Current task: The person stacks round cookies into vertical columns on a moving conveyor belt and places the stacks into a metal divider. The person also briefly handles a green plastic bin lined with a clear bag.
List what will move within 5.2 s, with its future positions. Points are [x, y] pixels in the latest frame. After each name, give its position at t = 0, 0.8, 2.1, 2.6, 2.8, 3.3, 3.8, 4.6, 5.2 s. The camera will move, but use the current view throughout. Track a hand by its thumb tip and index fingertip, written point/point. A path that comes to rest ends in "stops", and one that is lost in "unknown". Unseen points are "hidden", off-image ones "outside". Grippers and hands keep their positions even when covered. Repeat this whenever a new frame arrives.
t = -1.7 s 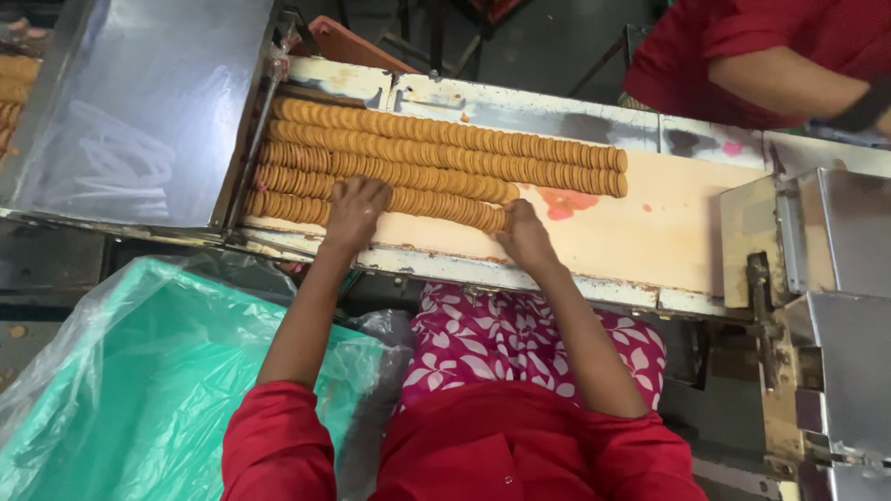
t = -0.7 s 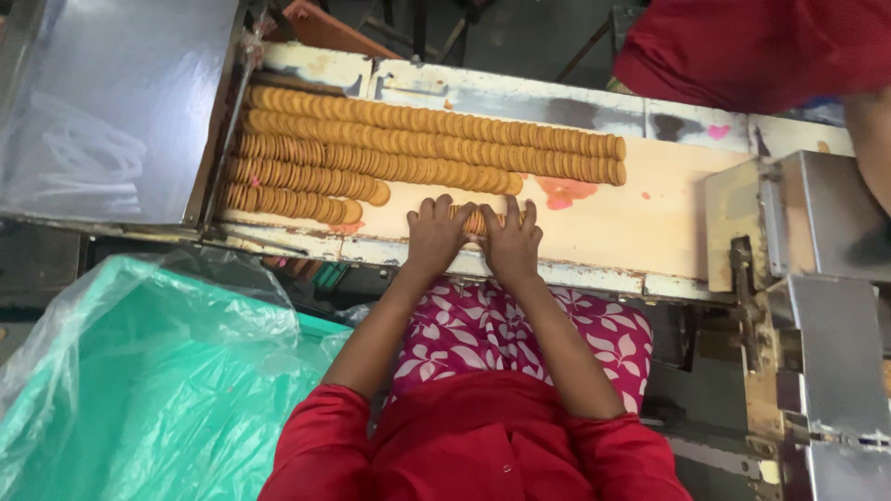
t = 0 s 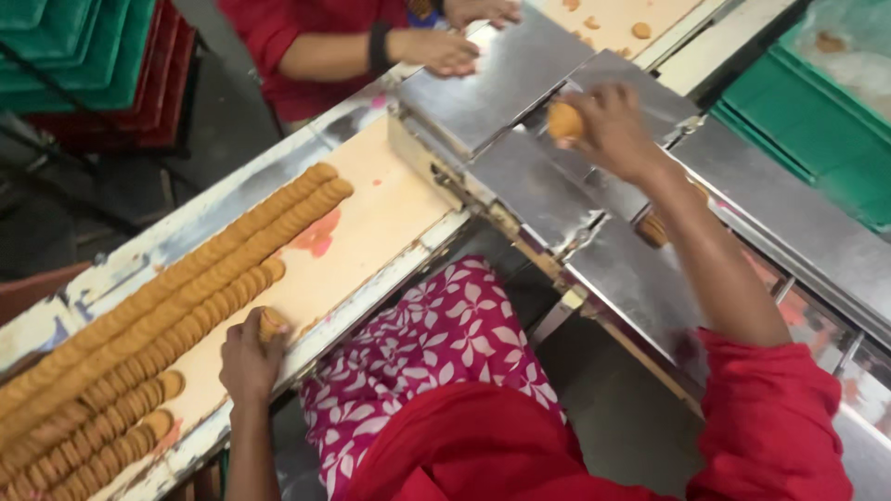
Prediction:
stack of round cookies: [582, 117] [641, 195] hidden hidden hidden hidden hidden hidden hidden
stack of round cookies: [267, 327] [602, 145] hidden hidden hidden hidden hidden hidden hidden
stack of round cookies: hidden hidden [285, 262] [306, 249] [315, 259] [335, 254] [537, 136] [740, 246] hidden
stack of round cookies: hidden hidden [244, 300] [265, 290] [269, 298] [271, 300] [386, 234] [615, 160] hidden
left hand: [293, 326]/[264, 306] [621, 149]/[592, 125] [229, 320]/[226, 302] [281, 301]/[256, 274] [303, 299]/[272, 276] [299, 303]/[274, 279] [405, 247]/[390, 213] [636, 171]/[604, 134] [550, 361]/[570, 316]
right hand: [552, 152]/[555, 104] [780, 107]/[822, 41] [302, 277]/[276, 249] [310, 284]/[287, 253] [313, 292]/[288, 265] [335, 286]/[313, 259] [534, 172]/[522, 123] [774, 230]/[755, 198] [598, 194]/[589, 187]

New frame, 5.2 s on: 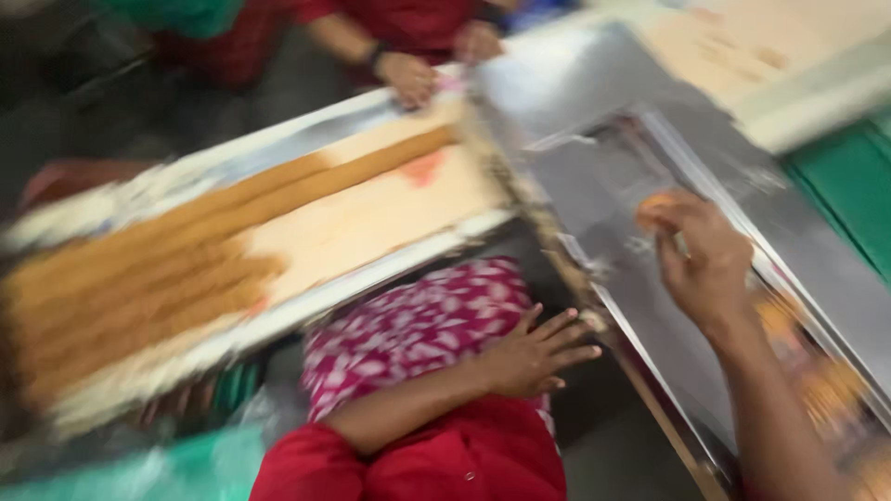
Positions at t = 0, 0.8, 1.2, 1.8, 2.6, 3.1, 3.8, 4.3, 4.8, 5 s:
stack of round cookies: hidden [191, 306] [185, 303] [192, 303] [240, 294] [293, 272] [342, 223] [646, 101] [651, 224] [657, 220]
short stack of round cookies: hidden [125, 333] [129, 323] [146, 319] [201, 307] [267, 288] [282, 275] [295, 269] [304, 270] [304, 265]
left hand: [555, 383]/[589, 345] [123, 351]/[103, 331] [132, 327]/[120, 313] [155, 329]/[140, 304] [209, 313]/[202, 290] [292, 293]/[272, 265] [298, 275]/[285, 257] [302, 275]/[298, 258] [308, 272]/[305, 257] [310, 267]/[309, 252]
right hand: [655, 229]/[647, 220] [271, 299]/[270, 286] [241, 301]/[225, 273] [222, 317]/[207, 281] [265, 298]/[249, 279] [297, 293]/[283, 258] [344, 246]/[332, 209] [624, 132]/[646, 84] [655, 243]/[649, 199] [672, 214]/[678, 161]

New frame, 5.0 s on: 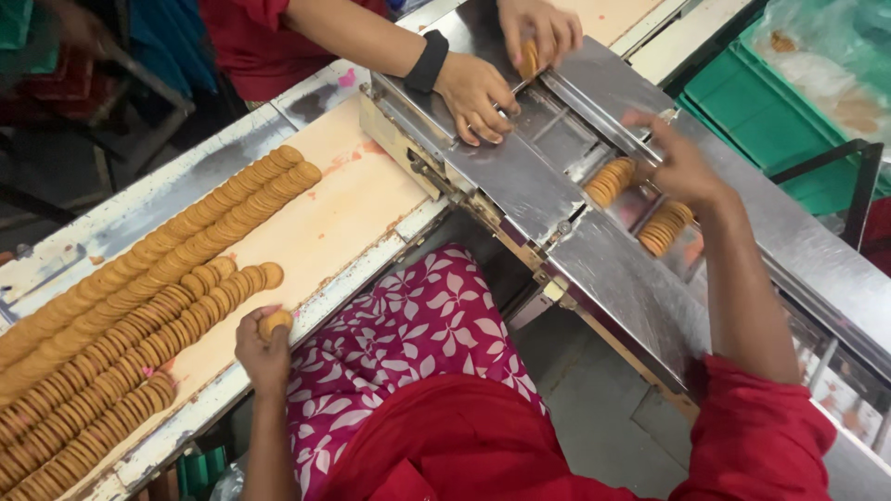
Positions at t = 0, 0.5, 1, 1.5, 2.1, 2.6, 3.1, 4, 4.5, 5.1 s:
short stack of round cookies: [274, 326] [303, 293] hidden hidden hidden hidden hidden hidden hidden hidden
stack of round cookies: hidden hidden [270, 310] [286, 264] [300, 277] [386, 98] [566, 161] hidden hidden hidden
short stack of round cookies: hidden hidden [209, 359] [251, 295] [262, 308] [284, 286] [285, 302] [297, 355] [290, 356] [290, 347]
stack of round cookies: hidden hidden hidden hidden hidden hidden hidden [221, 272] [212, 272] [321, 181]
left hand: [281, 325]/[275, 310] [320, 294]/[299, 275] [194, 385]/[180, 360] [242, 315]/[225, 289] [287, 308]/[251, 286] [307, 287]/[282, 272] [302, 306]/[281, 284] [309, 344]/[296, 325] [302, 344]/[290, 332] [305, 348]/[292, 325]
right hand: [621, 173]/[613, 123] [317, 307]/[287, 290] [323, 299]/[314, 277] [317, 268]/[291, 243] [297, 299]/[271, 275] [397, 131]/[390, 85] [586, 178]/[563, 148] [235, 295]/[219, 252] [214, 302]/[192, 275] [321, 202]/[309, 164]

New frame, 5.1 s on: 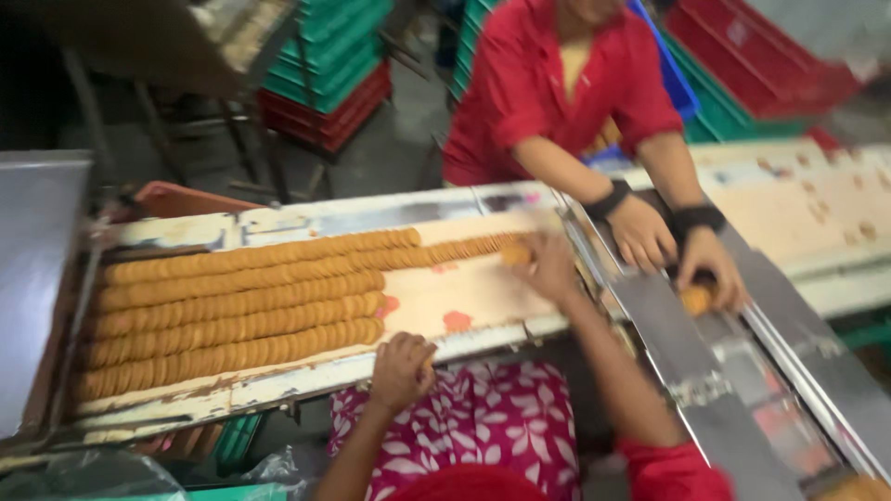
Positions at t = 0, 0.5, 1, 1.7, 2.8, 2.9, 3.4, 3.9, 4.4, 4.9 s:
short stack of round cookies: [420, 363] [439, 359] [443, 354] [432, 334] hidden hidden hidden hidden hidden hidden
stack of round cookies: [523, 252] [801, 325] [772, 375] hidden hidden hidden hidden hidden hidden hidden
stack of round cookies: hidden hidden hidden hidden [405, 323] [399, 322] [425, 330] [437, 332] [551, 290] [856, 487]
stack of round cookies: hidden hidden hidden hidden [340, 335] [341, 333] [368, 336] [376, 340] [455, 302] [750, 346]
left hand: [430, 371]/[433, 346] [444, 368]/[448, 347] [448, 364]/[451, 342] [428, 340]/[419, 311] [385, 351]/[382, 313] [350, 354]/[351, 315] [376, 365]/[366, 326] [398, 362]/[394, 323] [468, 325]/[463, 287] [740, 365]/[752, 332]
right hand: [510, 266]/[519, 235] [780, 349]/[781, 314] [786, 371]/[783, 335] [444, 332]/[434, 318] [408, 336]/[416, 312] [405, 342]/[411, 309] [417, 357]/[417, 320] [412, 356]/[411, 320] [548, 314]/[556, 276] outside/[827, 454]

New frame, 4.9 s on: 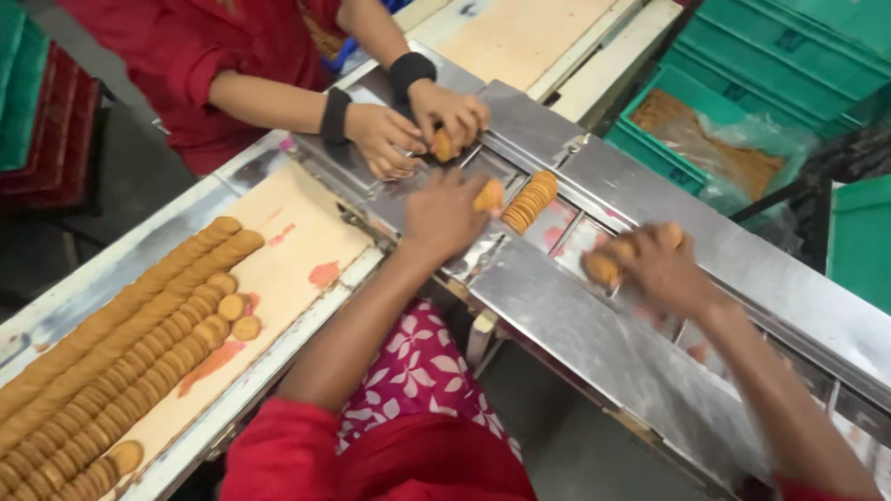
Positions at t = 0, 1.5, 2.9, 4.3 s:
stack of round cookies: hidden [216, 309] [228, 320] [278, 292]
stack of round cookies: hidden [174, 348] [181, 342] [226, 328]
left hand: [489, 216]/[483, 179] [258, 301]/[236, 274] [245, 330]/[226, 305] [265, 331]/[239, 302]
right hand: [619, 279]/[596, 242] [303, 275]/[290, 260] [289, 335]/[288, 307] [276, 322]/[257, 295]

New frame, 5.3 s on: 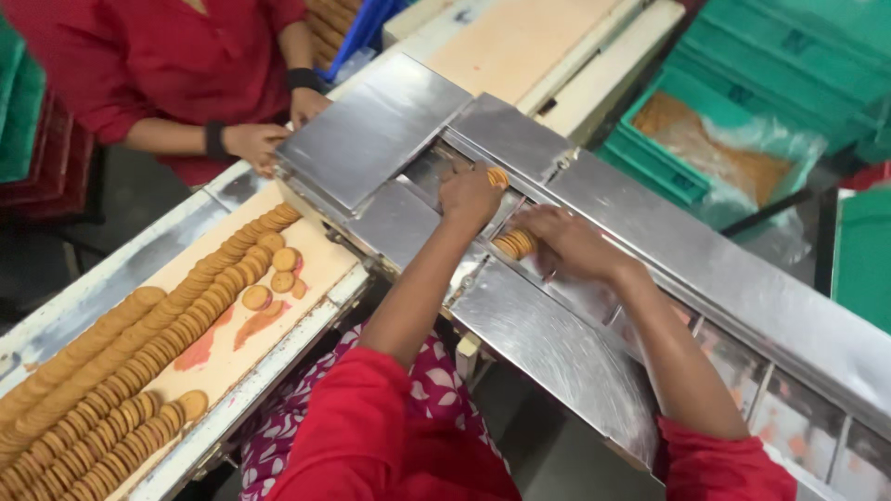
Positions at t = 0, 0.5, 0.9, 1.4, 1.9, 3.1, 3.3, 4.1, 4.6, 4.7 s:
stack of round cookies: [523, 241] [597, 312] [597, 312] hidden hidden hidden hidden hidden hidden hidden
stack of round cookies: [487, 181] [544, 266] [544, 266] hidden hidden hidden hidden hidden hidden hidden
stack of round cookies: hidden hidden hidden [249, 271] [277, 263] [578, 301] [567, 287] hidden hidden hidden
stack of round cookies: hidden hidden hidden [208, 315] [248, 297] [536, 210] [510, 241] hidden hidden hidden
stack of round cookies: hidden hidden hidden hidden hidden hidden hidden [172, 414] [201, 393] [203, 392]
left hand: [505, 187]/[478, 164] [349, 340]/[344, 307] [293, 263]/[281, 241] [209, 339]/[190, 315] [281, 299]/[243, 274] [568, 218]/[530, 192] [511, 278]/[493, 235] [129, 485]/[107, 457] [215, 417]/[166, 410] [219, 414]/[172, 398]
right hand: [540, 249]/[512, 222] [612, 246]/[605, 218] [308, 269]/[302, 262] [278, 283]/[257, 256] [285, 291]/[257, 268] [578, 297]/[551, 262] [584, 276]/[555, 239] [233, 398]/[221, 352] [228, 400]/[200, 369] [228, 399]/[196, 372]

